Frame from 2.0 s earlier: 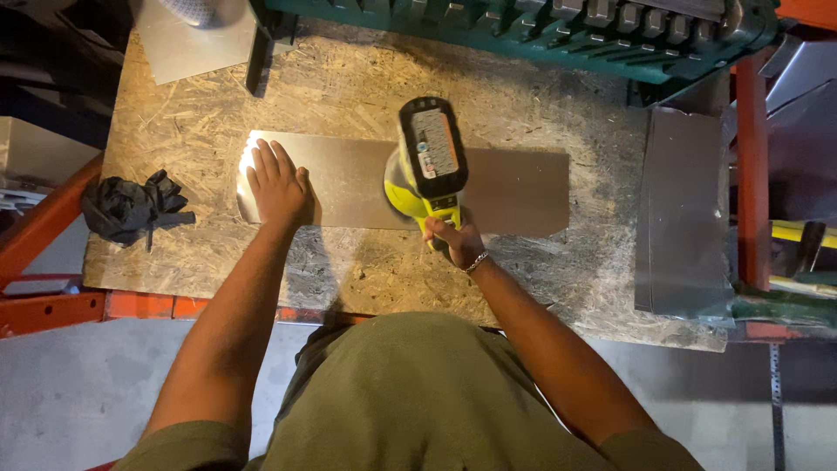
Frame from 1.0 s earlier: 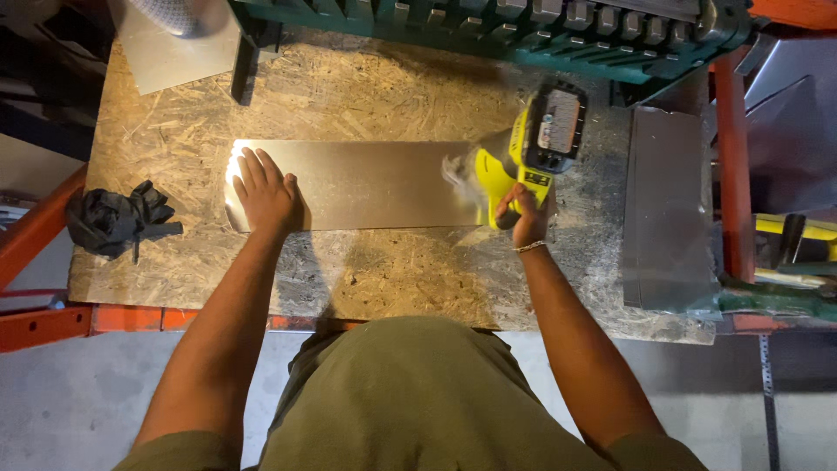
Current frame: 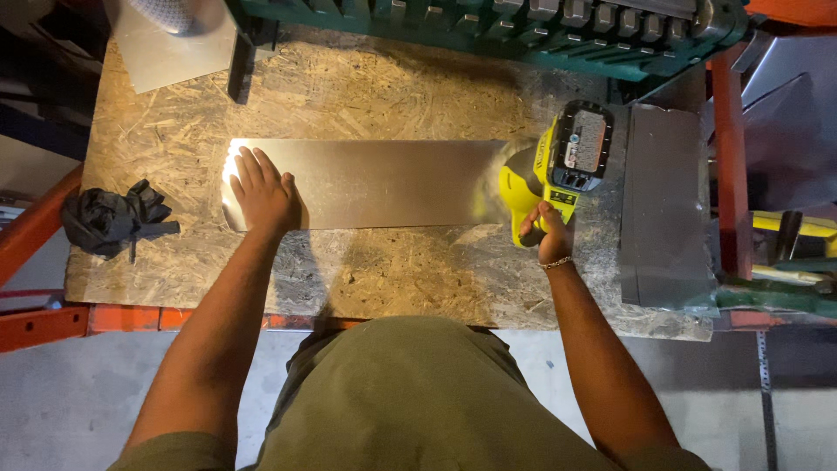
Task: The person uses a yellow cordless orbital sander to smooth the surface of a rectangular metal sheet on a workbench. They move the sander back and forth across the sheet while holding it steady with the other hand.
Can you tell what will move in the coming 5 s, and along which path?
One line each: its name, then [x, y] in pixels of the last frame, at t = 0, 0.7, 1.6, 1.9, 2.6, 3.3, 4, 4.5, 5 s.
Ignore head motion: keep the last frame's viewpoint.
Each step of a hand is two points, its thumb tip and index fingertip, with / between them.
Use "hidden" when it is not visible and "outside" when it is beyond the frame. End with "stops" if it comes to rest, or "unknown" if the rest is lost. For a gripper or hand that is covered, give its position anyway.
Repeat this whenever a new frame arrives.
yellow cordless orbital sander: [552, 174] [500, 174] [454, 169] [435, 164] [387, 166] [353, 159] [352, 160] [422, 162] [496, 153]
left hand: [288, 173]/[258, 151] [288, 176]/[257, 153] [287, 176]/[256, 153] [287, 177]/[255, 154] [299, 203]/[256, 153] [303, 205]/[259, 154] [303, 205]/[259, 154] [304, 206]/[259, 154] [310, 209]/[254, 155]
right hand: [544, 200]/[532, 218] [493, 209]/[488, 226] [451, 206]/[454, 220] [431, 197]/[435, 217] [399, 215]/[394, 229] [361, 202]/[369, 202] [363, 208]/[366, 200] [427, 204]/[437, 196] [496, 176]/[487, 200]

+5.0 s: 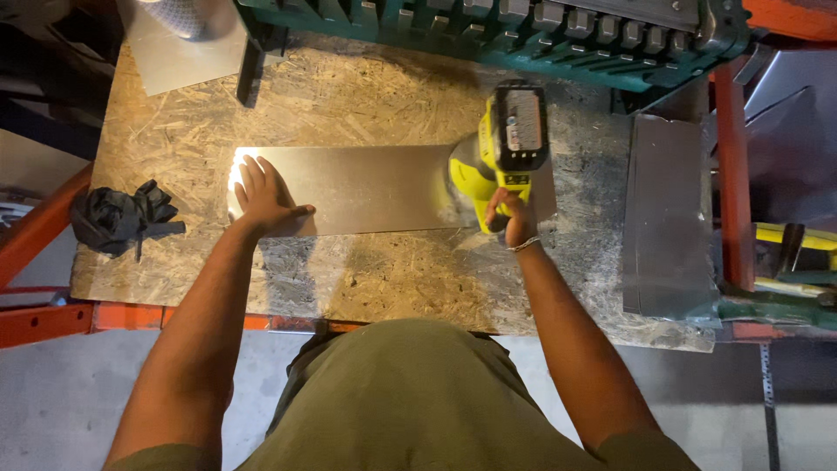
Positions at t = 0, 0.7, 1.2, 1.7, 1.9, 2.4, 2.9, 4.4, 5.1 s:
yellow cordless orbital sander: [500, 160] [554, 167] [540, 181] [505, 174] [498, 170] [474, 166] [439, 161] [440, 162] [541, 146]
left hand: [315, 212]/[261, 157] [317, 210]/[261, 156] [318, 208]/[261, 156] [319, 210]/[263, 158] [325, 213]/[268, 160] [336, 212]/[282, 161] [333, 210]/[285, 161] [316, 209]/[282, 159] [313, 205]/[277, 156]
right hand: [499, 182]/[490, 206] [546, 192]/[534, 210] [537, 213]/[525, 228] [501, 205]/[494, 224] [491, 205]/[486, 222] [471, 201]/[468, 219] [434, 196]/[437, 216] [449, 198]/[454, 200] [535, 164]/[532, 176]

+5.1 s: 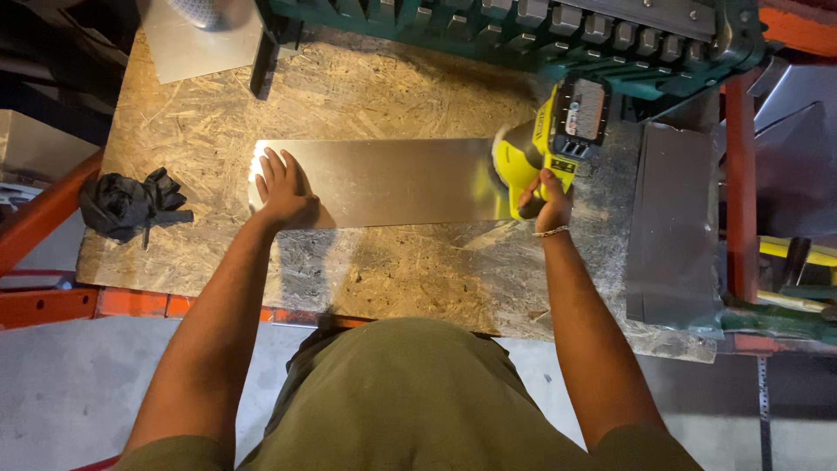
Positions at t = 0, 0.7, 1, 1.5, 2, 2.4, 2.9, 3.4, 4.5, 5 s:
yellow cordless orbital sander: [551, 149] [565, 173] [552, 177] [520, 172] [493, 172] [467, 169] [435, 170] [404, 171] [435, 156] [509, 151]
right hand: [544, 168]/[540, 179] [556, 201]/[544, 219] [545, 208]/[532, 222] [512, 205]/[503, 223] [486, 207]/[482, 224] [463, 208]/[462, 223] [433, 205]/[433, 226] [400, 208]/[409, 228] [454, 194]/[436, 186] [508, 177]/[492, 198]

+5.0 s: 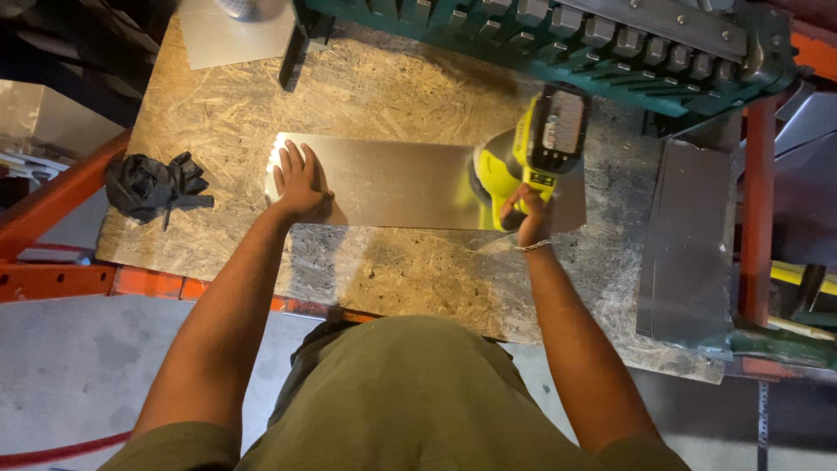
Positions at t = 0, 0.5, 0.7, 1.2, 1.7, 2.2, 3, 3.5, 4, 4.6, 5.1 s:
yellow cordless orbital sander: [530, 158] [586, 165] [597, 171] [587, 178] [552, 175] [516, 169] [458, 164] [427, 161] [429, 152] [491, 157] [547, 160]
right hand: [527, 184]/[508, 204] [570, 185]/[555, 202] [584, 190]/[566, 208] [577, 204]/[561, 220] [542, 202]/[530, 219] [508, 201]/[499, 218] [462, 206]/[442, 213] [425, 195]/[425, 215] [439, 180]/[430, 185] [484, 185]/[480, 212] [539, 184]/[523, 204]

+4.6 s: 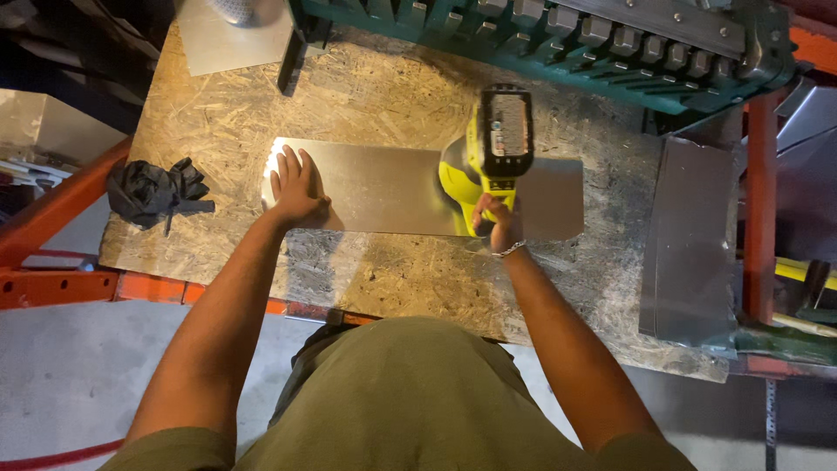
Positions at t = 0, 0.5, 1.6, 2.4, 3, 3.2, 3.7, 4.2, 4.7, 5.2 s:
yellow cordless orbital sander: [488, 158] [544, 160] [588, 180] [535, 179] [507, 174] [493, 176] [471, 175] [450, 170] [422, 170] [402, 170]
right hand: [481, 187]/[478, 214] [537, 185]/[521, 205] [576, 204]/[559, 222] [524, 210]/[515, 226] [496, 209]/[490, 226] [484, 212]/[482, 229] [465, 211]/[463, 228] [441, 205]/[444, 232] [428, 205]/[421, 216] [399, 210]/[407, 228]

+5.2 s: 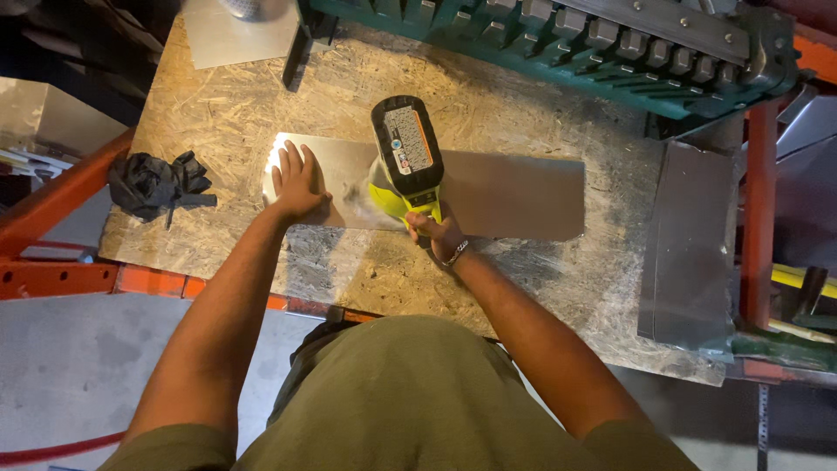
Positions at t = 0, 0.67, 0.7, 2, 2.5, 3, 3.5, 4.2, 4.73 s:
yellow cordless orbital sander: [407, 167] [453, 169] [457, 168] [598, 176] [598, 192] [573, 195] [547, 193] [516, 188] [487, 182]
right hand: [403, 207]/[410, 226] [450, 205]/[455, 209] [453, 206]/[459, 210] [590, 195]/[572, 213] [585, 219]/[570, 234] [563, 225]/[548, 240] [537, 227]/[527, 243] [506, 225]/[499, 240] [477, 219]/[474, 236]

